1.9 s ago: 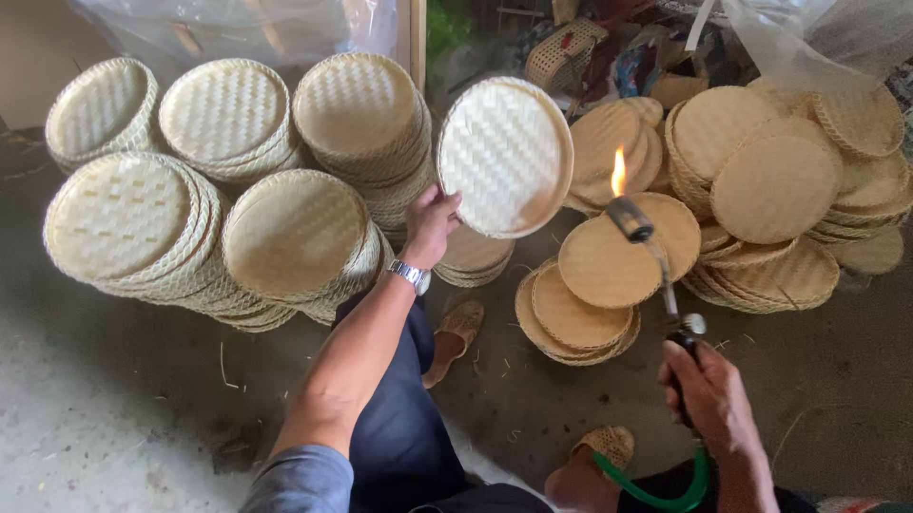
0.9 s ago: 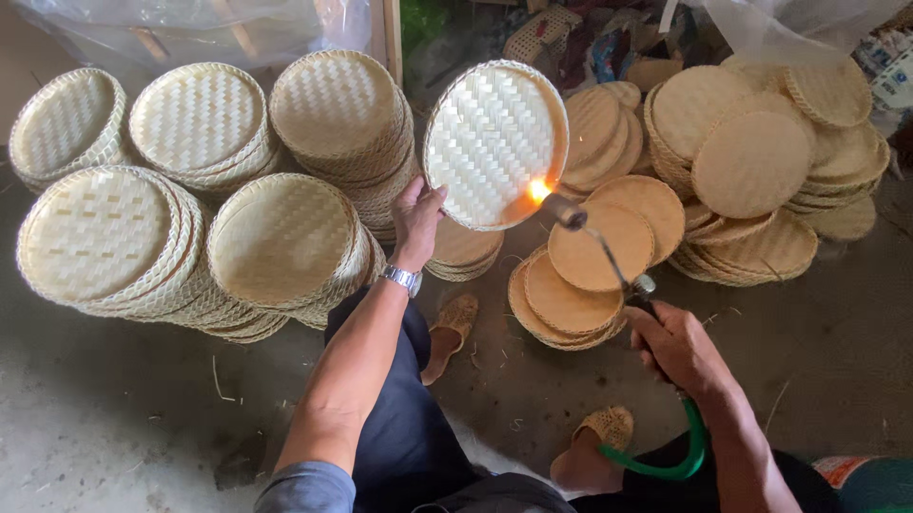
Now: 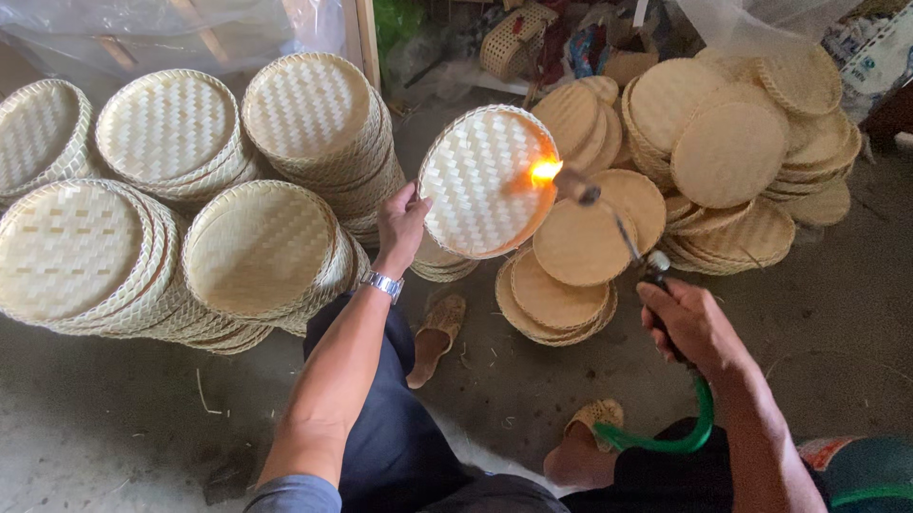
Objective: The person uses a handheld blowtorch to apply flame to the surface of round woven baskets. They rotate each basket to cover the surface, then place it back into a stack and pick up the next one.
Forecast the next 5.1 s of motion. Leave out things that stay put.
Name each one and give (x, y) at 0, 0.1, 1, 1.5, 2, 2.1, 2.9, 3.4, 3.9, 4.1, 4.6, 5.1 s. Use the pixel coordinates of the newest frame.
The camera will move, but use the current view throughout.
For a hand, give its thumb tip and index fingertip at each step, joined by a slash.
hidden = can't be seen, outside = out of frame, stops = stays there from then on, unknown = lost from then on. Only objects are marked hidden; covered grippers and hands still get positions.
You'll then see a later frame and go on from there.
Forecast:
blowtorch with green hose: (648, 272) (654, 263) (633, 265) (600, 259) (619, 299) (612, 284) (600, 340) (591, 274) (637, 283) (655, 279) (659, 292) (651, 297)
round woven basket: (488, 181) (490, 186) (485, 205) (491, 211) (493, 202) (489, 204) (465, 159) (502, 198) (546, 235) (554, 254) (554, 320) (498, 262)
left hand: (431, 199)/(435, 185) (432, 201)/(435, 184) (437, 205)/(436, 192) (445, 210)/(443, 195) (446, 206)/(443, 189) (447, 207)/(442, 190) (427, 202)/(420, 192) (452, 244)/(449, 233) (510, 302)/(503, 291) (505, 303)/(487, 287) (511, 250)/(516, 229) (459, 240)/(455, 237)
right hand: (646, 286)/(652, 321) (647, 279)/(653, 312) (633, 278)/(637, 309) (600, 274)/(603, 305) (614, 310)/(610, 338) (608, 297)/(605, 324) (604, 359)/(589, 364) (578, 291)/(577, 305) (604, 293)/(609, 299) (618, 296)/(627, 300) (641, 324)/(648, 320) (639, 313)/(636, 336)

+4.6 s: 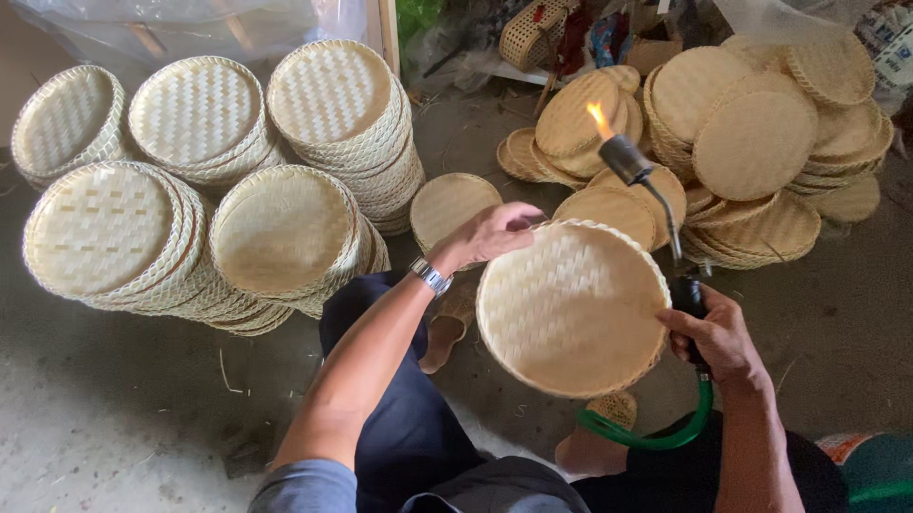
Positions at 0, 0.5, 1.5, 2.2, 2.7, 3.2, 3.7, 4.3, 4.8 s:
blowtorch with green hose: (682, 282) (673, 287) (620, 287) (633, 278) (648, 277) (653, 272) (608, 329) (618, 267) (695, 303)
round woven basket: (573, 308) (517, 249) (497, 231) (499, 214) (504, 196) (502, 181) (484, 159) (512, 206) (531, 248)
left hand: (532, 236)/(537, 216) (478, 226)/(474, 224) (456, 221)/(451, 208) (449, 211)/(449, 204) (443, 205)/(444, 202) (443, 204)/(437, 204) (431, 200)/(427, 204) (457, 217)/(452, 202) (489, 244)/(494, 217)
right hand: (662, 313)/(670, 310) (661, 302)/(656, 326) (613, 306)/(616, 335) (629, 297)/(630, 327) (644, 297)/(646, 326) (646, 292)/(651, 322) (609, 352)/(616, 382) (619, 287)/(623, 315) (686, 317)/(679, 343)

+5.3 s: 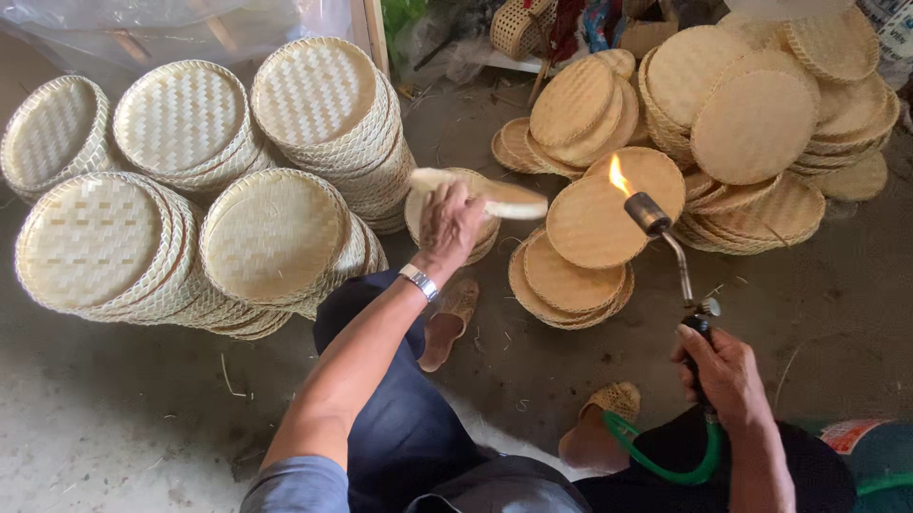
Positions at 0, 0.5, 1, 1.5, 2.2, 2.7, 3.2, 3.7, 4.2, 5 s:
blowtorch with green hose: (695, 312) (634, 304) (628, 303) (598, 315) (610, 329) (636, 326) (652, 321) (666, 309) (675, 302) (640, 291)
round woven basket: (481, 194) (502, 218) (511, 211) (486, 180) (467, 159) (472, 144) (479, 157) (481, 189) (483, 211) (491, 223)
left hand: (488, 210)/(479, 202) (476, 208)/(468, 203) (458, 203)/(468, 204) (445, 194)/(454, 185) (401, 183)/(411, 170) (395, 172)/(405, 159) (392, 155)/(402, 146) (404, 169)/(413, 166) (422, 182)/(431, 180) (472, 205)/(478, 201)
right hand: (685, 329)/(678, 355) (626, 326)/(626, 354) (622, 328)/(622, 352) (595, 338)/(602, 366) (606, 349)/(607, 376) (638, 345)/(634, 373) (661, 336)/(657, 371) (675, 327)/(658, 336) (681, 317)/(663, 326) (643, 305)/(639, 330)

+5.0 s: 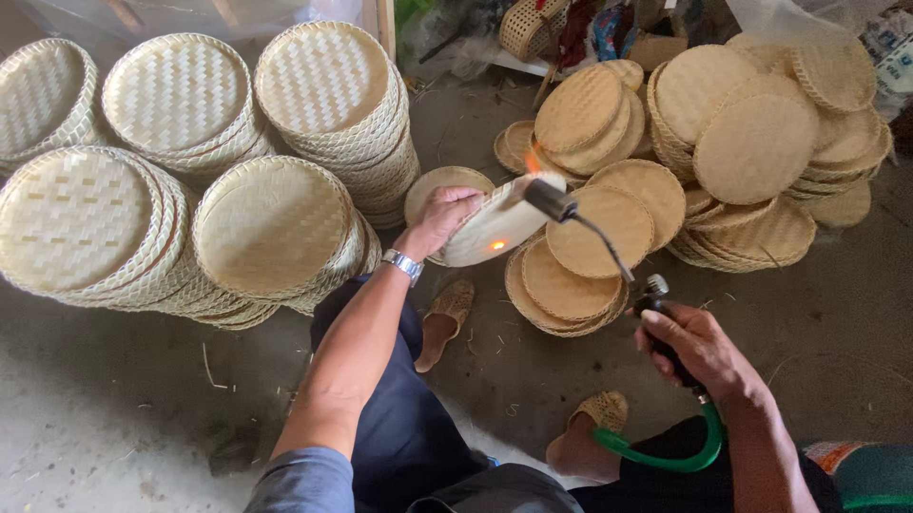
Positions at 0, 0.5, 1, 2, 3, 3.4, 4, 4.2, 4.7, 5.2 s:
blowtorch with green hose: (646, 298) (633, 319) (680, 292) (683, 290) (704, 272) (684, 262) (705, 299) (662, 299) (594, 296) (621, 283)
round woven basket: (499, 221) (482, 178) (469, 181) (449, 197) (452, 221) stops
round woven basket: (601, 231) (601, 231) (601, 231) (601, 231) (588, 229) (560, 264) (513, 161) (467, 134) (452, 105) (472, 117)
left hand: (480, 202)/(485, 199) (443, 177)/(450, 173) (477, 228)/(477, 237) (467, 249)/(470, 246) (559, 267)/(553, 272) (525, 304)/(519, 300) (468, 192)/(461, 190) (435, 183)/(430, 177) (426, 171)/(416, 172) (429, 172)/(423, 171)
right hand: (649, 312)/(642, 337) (629, 336)/(638, 368) (676, 308)/(673, 337) (684, 306)/(674, 313) (699, 287)/(684, 301) (675, 280)/(667, 302) (695, 309)/(685, 317) (658, 312)/(649, 323) (589, 315)/(590, 341) (617, 300)/(619, 330)

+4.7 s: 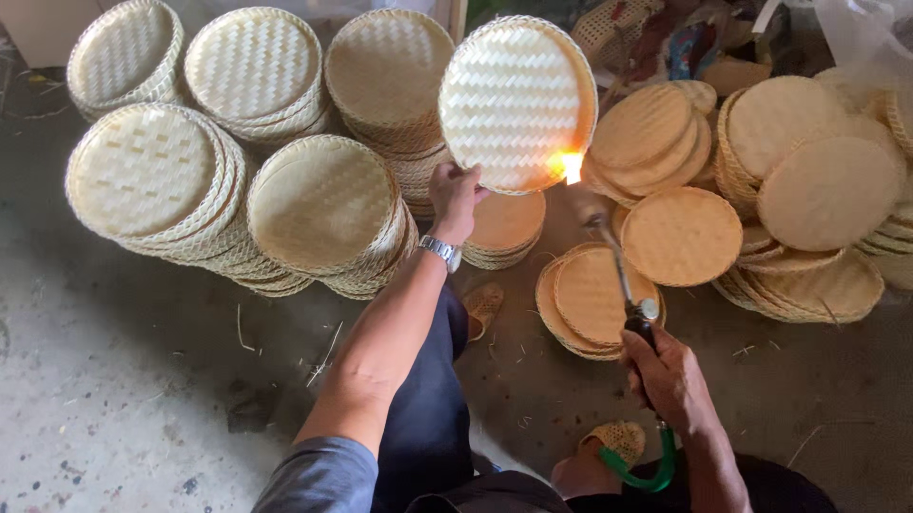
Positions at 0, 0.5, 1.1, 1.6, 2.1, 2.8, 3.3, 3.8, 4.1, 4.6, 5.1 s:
blowtorch with green hose: (636, 315) (667, 306) (682, 312) (699, 307) (710, 297) (698, 276) (698, 276) (670, 270) (696, 293) (654, 281) (666, 298)
round woven basket: (516, 105) (534, 120) (547, 151) (551, 165) (548, 177) (537, 199) (529, 206) (531, 212) (537, 204) (561, 178) (564, 171)
left hand: (480, 167)/(469, 167) (483, 169)/(476, 168) (486, 175)/(482, 175) (487, 174)/(483, 173) (486, 174)/(483, 169) (489, 173)/(484, 159) (496, 175)/(496, 159) (502, 178)/(503, 164) (498, 170)/(493, 156) (499, 177)/(496, 161) (502, 207)/(507, 193)
right hand: (628, 333)/(625, 360) (660, 323)/(657, 353) (679, 327)/(678, 360) (692, 322)/(691, 356) (699, 312)/(696, 344) (695, 290)/(693, 324) (694, 289)/(696, 324) (670, 284)/(672, 321) (686, 306)/(682, 341) (646, 301)/(644, 331) (663, 318)/(657, 342)

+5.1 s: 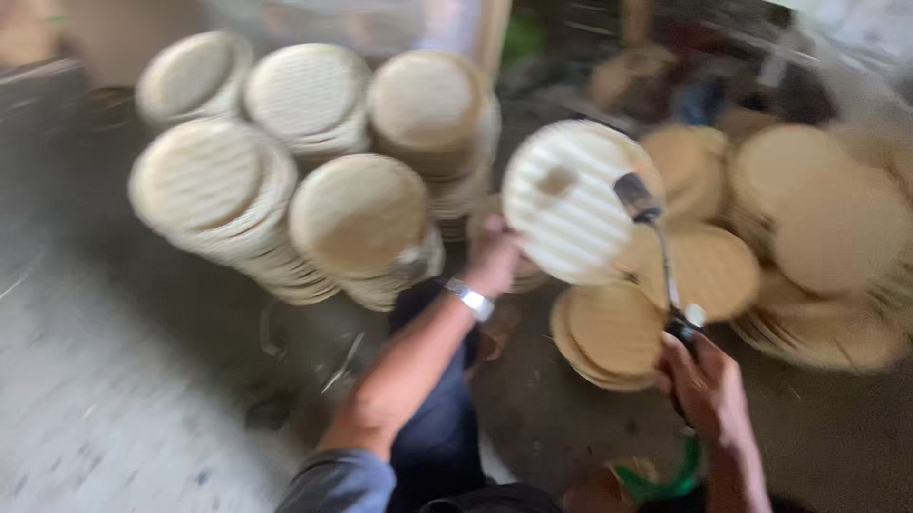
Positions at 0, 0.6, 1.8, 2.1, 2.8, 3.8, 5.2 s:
blowtorch with green hose: (679, 323) hidden (690, 338) (705, 349) (631, 366) (708, 341) (679, 363)
round woven basket: (582, 201) (563, 259) (593, 261) (574, 244) (536, 169) (555, 193) (577, 239)
left hand: (523, 232)/(527, 220) (453, 263)/(463, 257) (540, 248)/(541, 246) (518, 246)/(523, 223) (489, 219)/(484, 198) (493, 228)/(491, 209) (523, 242)/(514, 197)
right hand: (676, 343)/(670, 367) (494, 246)/(502, 254) (685, 378)/(680, 357) (694, 365)/(687, 394) (629, 383)/(631, 413) (701, 356)/(697, 391) (678, 382)/(681, 418)

